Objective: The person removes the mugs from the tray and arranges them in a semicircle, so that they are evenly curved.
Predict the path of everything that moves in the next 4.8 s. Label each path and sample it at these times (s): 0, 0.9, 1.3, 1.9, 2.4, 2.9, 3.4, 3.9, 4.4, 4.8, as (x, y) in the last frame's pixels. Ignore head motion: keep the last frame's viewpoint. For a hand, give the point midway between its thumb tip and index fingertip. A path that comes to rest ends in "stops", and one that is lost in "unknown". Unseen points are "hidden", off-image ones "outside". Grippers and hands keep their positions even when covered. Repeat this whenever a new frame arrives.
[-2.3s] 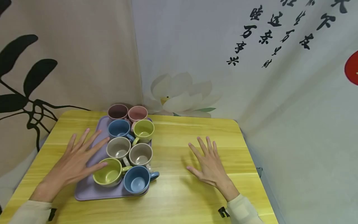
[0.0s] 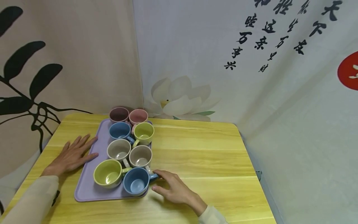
blue mug: (136, 182) (138, 183) (137, 183) (140, 185) (151, 185) (170, 179) (184, 163) (194, 155) (210, 151) (223, 152)
right hand: (150, 179) (150, 184) (150, 185) (154, 187) (165, 188) (181, 183) (193, 173) (199, 167) (209, 164) (216, 164)

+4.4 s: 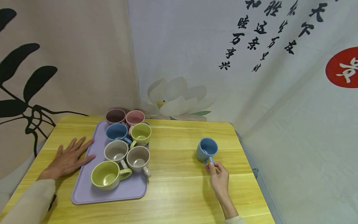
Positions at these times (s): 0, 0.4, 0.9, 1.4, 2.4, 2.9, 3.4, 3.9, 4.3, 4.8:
blue mug: (207, 149) (219, 150) (232, 153) (240, 156) (244, 158) stops
right hand: (206, 163) (213, 163) (220, 163) (226, 163) (229, 163) (231, 164) (230, 163) (206, 158) (187, 158) (168, 163)

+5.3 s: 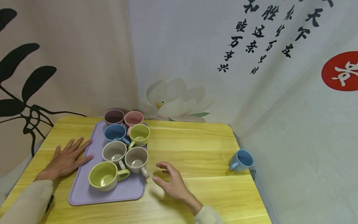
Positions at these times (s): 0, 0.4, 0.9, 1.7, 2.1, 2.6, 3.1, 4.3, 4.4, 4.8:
beige mug: (136, 160) (136, 160) (136, 160) (137, 160) (138, 160) (141, 164) (156, 158) (186, 141) (188, 139) (194, 137)
right hand: (152, 171) (145, 174) (141, 175) (141, 177) (141, 177) (146, 180) (160, 175) (183, 156) (185, 155) (190, 152)

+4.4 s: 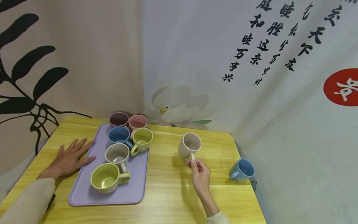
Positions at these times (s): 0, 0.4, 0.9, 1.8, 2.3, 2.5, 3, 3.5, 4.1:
beige mug: (190, 145) (197, 143) (204, 144) (221, 148) (227, 150) (229, 151) (232, 153) stops
right hand: (187, 160) (192, 158) (198, 157) (211, 157) (217, 158) (218, 158) (221, 159) stops

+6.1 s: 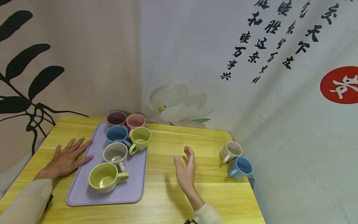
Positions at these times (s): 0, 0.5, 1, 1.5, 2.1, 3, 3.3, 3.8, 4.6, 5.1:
small yellow-green mug: (141, 138) (141, 138) (141, 138) (141, 138) (141, 138) (139, 140) (140, 140) (140, 140) (143, 139) (152, 137)
right hand: (178, 150) (156, 153) (140, 153) (131, 153) (126, 153) (132, 154) (133, 154) (136, 154) (139, 155) (147, 153)

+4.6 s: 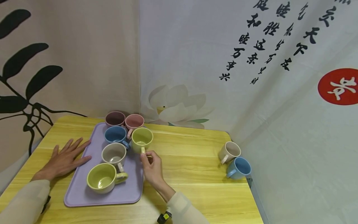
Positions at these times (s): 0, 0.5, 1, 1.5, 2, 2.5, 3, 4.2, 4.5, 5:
small yellow-green mug: (142, 139) (151, 138) (162, 138) (175, 138) (185, 139) (193, 138) (202, 138) (214, 139) (216, 139) (217, 141)
right hand: (138, 155) (146, 154) (157, 153) (169, 152) (178, 151) (187, 150) (195, 149) (207, 148) stops

